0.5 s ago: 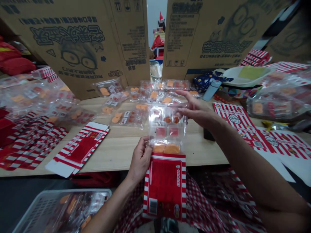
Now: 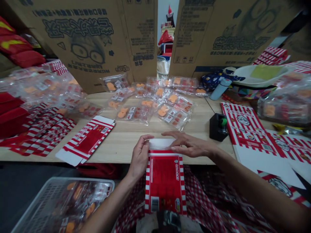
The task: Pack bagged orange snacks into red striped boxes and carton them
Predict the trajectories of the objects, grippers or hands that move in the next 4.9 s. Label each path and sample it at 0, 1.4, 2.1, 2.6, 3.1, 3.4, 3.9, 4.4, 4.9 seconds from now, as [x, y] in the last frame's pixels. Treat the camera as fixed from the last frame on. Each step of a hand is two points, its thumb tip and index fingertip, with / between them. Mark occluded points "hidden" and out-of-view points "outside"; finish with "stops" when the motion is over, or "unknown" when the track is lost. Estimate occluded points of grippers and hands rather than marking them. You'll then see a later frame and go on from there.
red striped box: [165, 179] [166, 179] [166, 176] [166, 178] [167, 178] [167, 180] [168, 177] [182, 129] [185, 129]
left hand: [150, 142]/[152, 139] [158, 158]/[151, 160] [152, 153]/[150, 150] [154, 152]/[160, 150] [162, 149]/[162, 149] [157, 156]/[160, 155] [172, 159]/[179, 154] [178, 128]/[185, 124] [181, 127]/[182, 124]
right hand: [171, 150]/[169, 154] [184, 155]/[182, 154] [181, 152]/[177, 150] [181, 152]/[172, 150] [178, 150]/[179, 151] [180, 158]/[179, 161] [186, 155]/[187, 160] [221, 127]/[221, 128] [222, 130]/[225, 133]

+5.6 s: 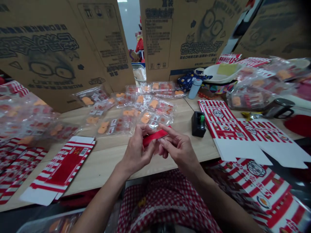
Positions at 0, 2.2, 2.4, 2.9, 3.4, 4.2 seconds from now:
red striped box: [155, 138] outside stops
red striped box: [63, 168] [63, 168] [64, 170] [65, 168] [66, 170] [111, 164]
left hand: [156, 141]/[151, 133] [32, 162]/[25, 157] [81, 167]/[61, 161] [78, 167]/[54, 162] [75, 168]/[46, 162] [117, 160]/[113, 142]
right hand: [159, 140]/[156, 124] [165, 155]/[167, 144] [160, 164]/[163, 149] [154, 168]/[152, 158] [147, 167]/[142, 162] [125, 154]/[126, 157]

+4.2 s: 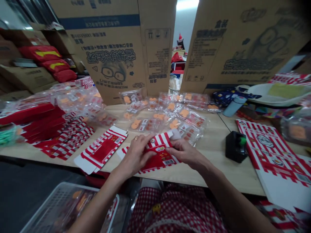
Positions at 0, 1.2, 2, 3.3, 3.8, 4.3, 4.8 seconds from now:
red striped box: [152, 154] [182, 142] [178, 153] [185, 146] [180, 145] [182, 170] [180, 184]
left hand: [155, 153]/[154, 136] [170, 145]/[169, 139] [171, 156]/[164, 135] [177, 156]/[178, 150] [167, 147]/[168, 149] unknown

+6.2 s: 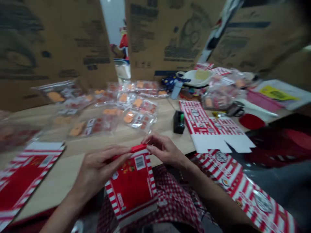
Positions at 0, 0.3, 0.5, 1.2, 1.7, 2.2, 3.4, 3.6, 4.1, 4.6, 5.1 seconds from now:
red striped box: [131, 183] [149, 140] [152, 139] [153, 137] [151, 140] [150, 136] [106, 163] [123, 164] [133, 186] [134, 188] [135, 189]
clear bag of orange snacks: [145, 106] [145, 106] [145, 106] [145, 106] [145, 106] [145, 106] [147, 94] [148, 91] [134, 126] [134, 124] [137, 129]
left hand: [129, 156]/[131, 150] [142, 137]/[143, 132] [148, 135]/[149, 131] [146, 143]/[151, 141] [144, 147]/[153, 141] [152, 136]/[152, 136] [126, 141]/[126, 141] [116, 137]/[117, 138] [116, 155]/[119, 157] [119, 156]/[124, 158] [122, 163]/[117, 152]
right hand: [152, 144]/[150, 142] [183, 123]/[184, 123] [183, 121]/[183, 123] [166, 142]/[161, 139] [150, 143]/[151, 125] [151, 142]/[154, 122] unknown

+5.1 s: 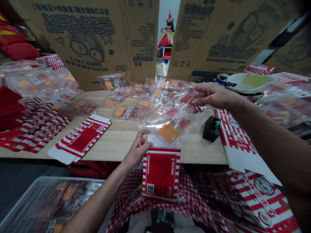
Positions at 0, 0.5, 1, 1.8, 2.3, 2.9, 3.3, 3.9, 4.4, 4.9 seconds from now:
red striped box: [161, 170] [161, 171] [168, 168] [168, 173] [167, 174] [162, 168] [162, 165] [161, 161] [162, 125] [161, 136]
clear bag of orange snacks: [176, 117] [175, 119] [189, 130] [176, 130] hidden hidden hidden hidden hidden hidden
left hand: [154, 144]/[150, 134] [153, 147]/[158, 138] [153, 148]/[156, 145] [159, 144]/[156, 144] [161, 149]/[158, 134] [152, 144]/[151, 137] [154, 147]/[155, 141] [155, 149]/[150, 150] [150, 139]/[147, 132] [152, 131]/[153, 129]
right hand: [191, 105]/[184, 97] [191, 108]/[184, 99] [197, 114]/[195, 115] [180, 114]/[172, 113] unknown

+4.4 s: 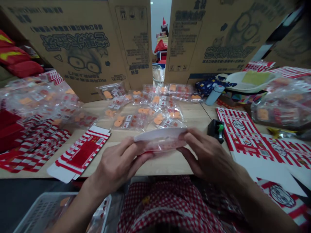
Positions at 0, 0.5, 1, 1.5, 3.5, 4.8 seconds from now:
red striped box: [159, 142] [161, 152] [157, 148] [160, 148] [179, 140] [179, 142]
left hand: [146, 160]/[143, 152] [150, 147]/[151, 146] [148, 150]/[135, 142] [147, 151]/[148, 150] [177, 135]/[178, 135] [169, 142]/[179, 141]
right hand: [186, 152]/[184, 152] [183, 143]/[184, 128] [177, 148]/[175, 136] [177, 149]/[175, 150] [219, 137]/[220, 138] [200, 152]/[193, 147]

